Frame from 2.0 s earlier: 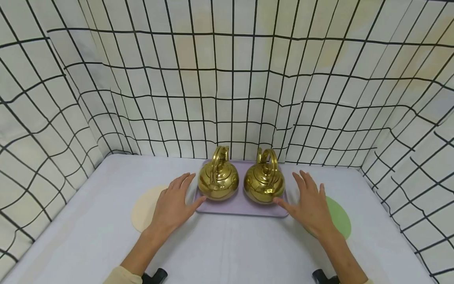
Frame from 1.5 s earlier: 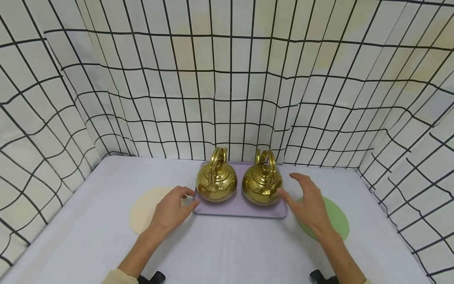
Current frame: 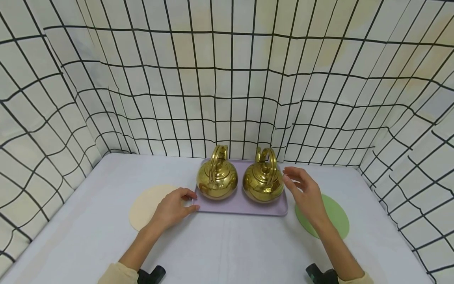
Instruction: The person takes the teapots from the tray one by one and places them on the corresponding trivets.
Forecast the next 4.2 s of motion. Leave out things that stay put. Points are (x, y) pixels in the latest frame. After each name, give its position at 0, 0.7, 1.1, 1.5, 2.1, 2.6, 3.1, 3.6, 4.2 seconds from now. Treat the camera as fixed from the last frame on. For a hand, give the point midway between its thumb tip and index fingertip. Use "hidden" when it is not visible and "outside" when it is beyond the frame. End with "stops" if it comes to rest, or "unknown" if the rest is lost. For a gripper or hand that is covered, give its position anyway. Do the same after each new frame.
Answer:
gold teapot: (263, 181) (263, 181) (263, 181) (263, 181) (263, 181) (263, 181) (266, 181) (270, 181) (275, 180)
right hand: (275, 173) (270, 173) (266, 173) (265, 172) (263, 172) (262, 174) (263, 174) (269, 173) (276, 173)

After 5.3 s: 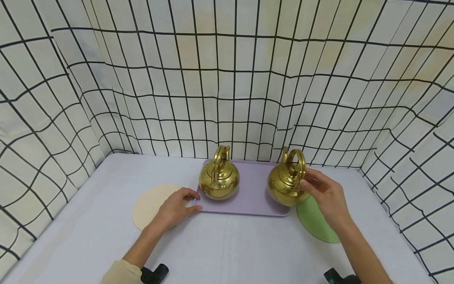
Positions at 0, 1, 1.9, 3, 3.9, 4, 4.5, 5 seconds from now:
gold teapot: (289, 183) (301, 188) (312, 193) (324, 201) (328, 206) stops
right hand: (291, 176) (305, 182) (316, 188) (332, 195) (336, 200) (336, 201) (338, 201) (345, 192)

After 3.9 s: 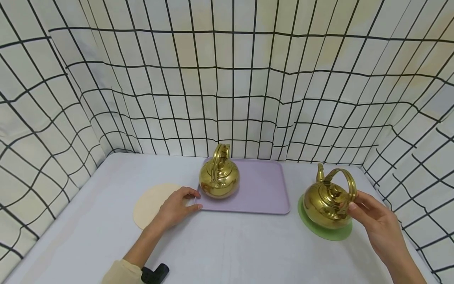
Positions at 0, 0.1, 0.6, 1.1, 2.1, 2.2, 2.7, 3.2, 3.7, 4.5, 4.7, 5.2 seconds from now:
left hand: (192, 201) (193, 201) (192, 201) (193, 201) (193, 201) (193, 201) (193, 201) (193, 201) (193, 201) (193, 201) (193, 200) (188, 184)
right hand: (336, 198) (337, 198) (338, 199) (346, 190) (333, 172) (330, 173) (312, 178) (289, 184) (268, 194) (257, 208) stops

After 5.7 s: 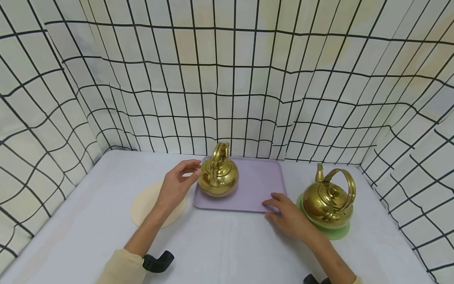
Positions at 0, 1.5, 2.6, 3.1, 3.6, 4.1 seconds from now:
gold teapot: (219, 175) (218, 176) (199, 172) (187, 176) (177, 185) (168, 190)
left hand: (193, 167) (206, 163) (182, 162) (169, 166) (156, 173) (144, 177)

